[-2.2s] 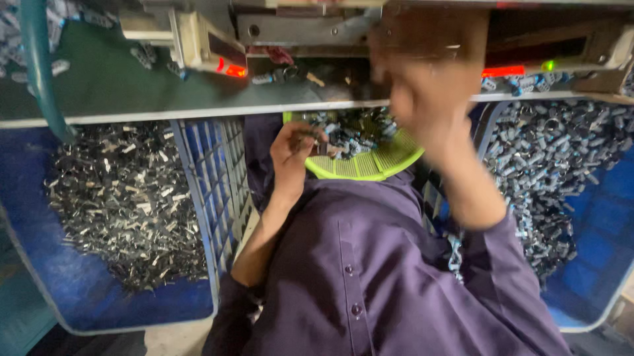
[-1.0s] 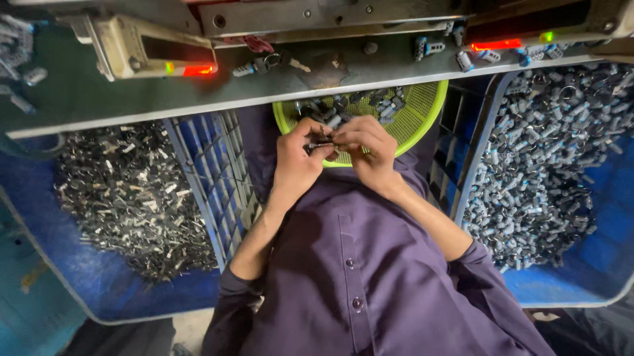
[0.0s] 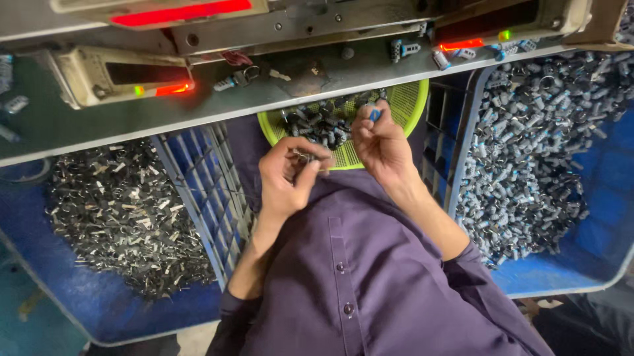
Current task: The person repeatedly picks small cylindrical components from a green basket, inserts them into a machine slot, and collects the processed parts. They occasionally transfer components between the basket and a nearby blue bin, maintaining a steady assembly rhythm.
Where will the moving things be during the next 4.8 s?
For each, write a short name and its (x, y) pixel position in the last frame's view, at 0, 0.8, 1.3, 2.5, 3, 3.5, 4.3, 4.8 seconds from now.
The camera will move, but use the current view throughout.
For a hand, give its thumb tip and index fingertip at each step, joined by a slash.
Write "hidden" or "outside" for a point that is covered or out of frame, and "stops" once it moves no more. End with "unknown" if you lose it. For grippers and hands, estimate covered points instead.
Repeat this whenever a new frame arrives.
black-headed keys on rings: (309, 158) (302, 159) (298, 156) (327, 156) (312, 160) (307, 164) (298, 170) (295, 185)
grey lock cylinder with blue cap: hidden hidden hidden (335, 147) (357, 130) (363, 96) outside hidden
left hand: (314, 161)/(313, 149) (251, 166)/(266, 171) (243, 155)/(261, 159) (327, 152)/(331, 148) (301, 156)/(304, 163) (290, 166)/(303, 174) (313, 170)/(316, 170) (307, 182)/(303, 178)
right hand: (374, 114)/(381, 109) (308, 27)/(305, 14) (315, 145)/(310, 131) (333, 148)/(345, 145) (356, 133)/(364, 121) outside (379, 25)/(378, 1) unknown

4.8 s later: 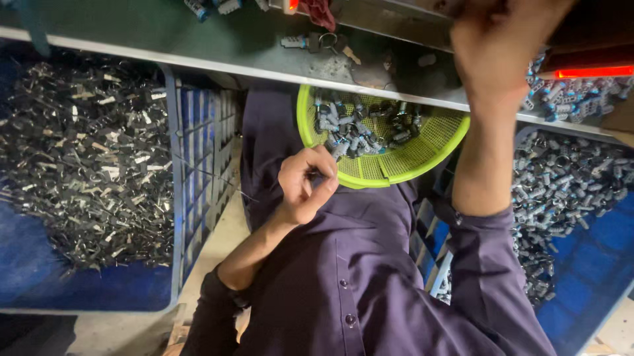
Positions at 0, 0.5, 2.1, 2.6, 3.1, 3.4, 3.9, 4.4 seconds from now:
black-headed keys on rings: (315, 178) (327, 161) hidden hidden hidden hidden hidden hidden
grey lock cylinder with blue cap: hidden hidden hidden hidden hidden hidden (357, 138) (380, 143)
black-headed keys on rings: hidden hidden hidden hidden hidden hidden (343, 137) (361, 147)
left hand: (331, 179)/(326, 174) (333, 174)/(329, 158) (267, 199)/(264, 188) (330, 112)/(331, 106) (332, 124)/(337, 109) (343, 128)/(355, 113) (352, 142)/(353, 129) (366, 147)/(364, 142)

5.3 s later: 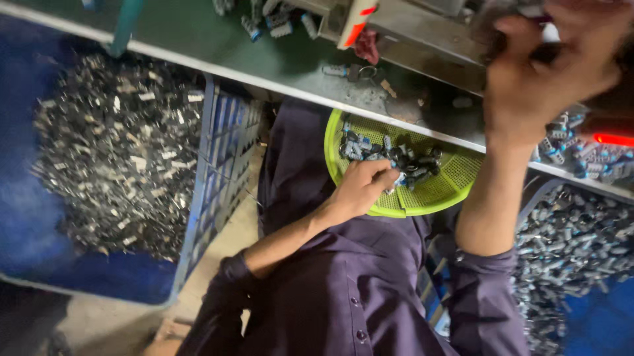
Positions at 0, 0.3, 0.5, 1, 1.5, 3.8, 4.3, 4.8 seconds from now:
grey lock cylinder with blue cap: (473, 72) (510, 21) (504, 24) hidden hidden hidden hidden hidden
black-headed keys on rings: (381, 173) (381, 173) (388, 178) (385, 191) (363, 182) hidden hidden hidden
grey lock cylinder with blue cap: hidden hidden (412, 173) (407, 190) (392, 181) hidden hidden hidden
left hand: (397, 172)/(391, 183) (406, 173)/(397, 174) (411, 177)/(405, 177) (400, 194)/(398, 189) (377, 184)/(376, 177) unknown
right hand: (528, 20)/(551, 5) (523, 33)/(530, 22) (521, 65)/(521, 50) (400, 190)/(404, 178) (387, 185)/(399, 174) unknown

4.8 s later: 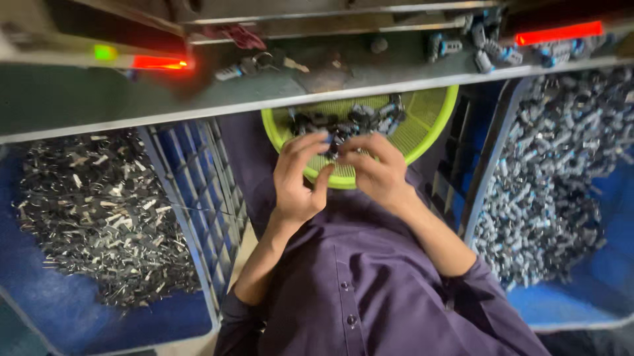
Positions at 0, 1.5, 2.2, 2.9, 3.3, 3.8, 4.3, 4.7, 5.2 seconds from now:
black-headed keys on rings: (332, 151) (314, 182) (287, 177) hidden hidden hidden hidden hidden hidden
grey lock cylinder with blue cap: hidden hidden (319, 161) (353, 142) hidden hidden hidden hidden hidden
grey lock cylinder with blue cap: hidden hidden hidden hidden hidden hidden (373, 151) (373, 148) (449, 92)
left hand: (327, 166)/(322, 150) (330, 179)/(326, 170) (310, 168)/(302, 163) (290, 205)/(287, 200) (324, 179)/(323, 174) (366, 125)/(369, 118) (363, 150)/(365, 141) (372, 155)/(372, 146) (352, 146)/(349, 139)
right hand: (354, 159)/(343, 154) (472, 2)/outside (311, 172)/(316, 143) (352, 142)/(368, 135) outside (390, 45)/(386, 16) (377, 141)/(379, 135) (387, 147)/(379, 148) (445, 77)/(485, 77)

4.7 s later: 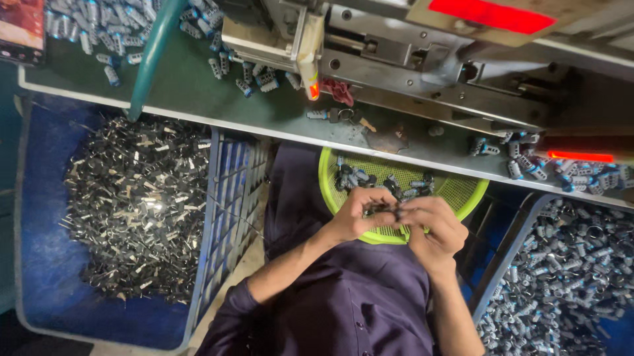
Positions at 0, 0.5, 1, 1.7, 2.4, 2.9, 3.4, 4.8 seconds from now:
grey lock cylinder with blue cap: (401, 213) (480, 185) (459, 65) hidden hidden hidden hidden hidden
black-headed keys on rings: (378, 210) (379, 204) (362, 220) (342, 217) (318, 227) hidden hidden hidden
grey lock cylinder with blue cap: hidden hidden hidden hidden (385, 202) (436, 57) hidden hidden
left hand: (398, 219)/(400, 211) (386, 204)/(386, 197) (367, 207)/(373, 221) (343, 209)/(348, 214) (345, 233)/(344, 220) (364, 190)/(365, 180) (362, 204)/(377, 193) unknown
right hand: (413, 216)/(408, 213) (479, 173)/(514, 182) (452, 56)/(474, 66) (364, 213)/(368, 190) (383, 206)/(397, 203) (458, 59)/(457, 56) (388, 164)/(384, 153) (383, 157)/(386, 146)

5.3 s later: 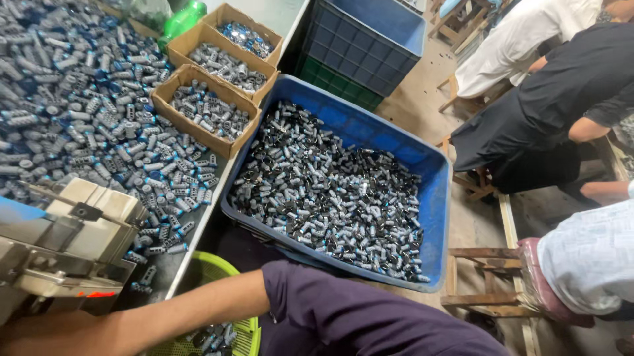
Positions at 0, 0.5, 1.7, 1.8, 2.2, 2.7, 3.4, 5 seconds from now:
grey lock cylinder with blue cap: hidden hidden hidden hidden hidden outside (218, 354) hidden

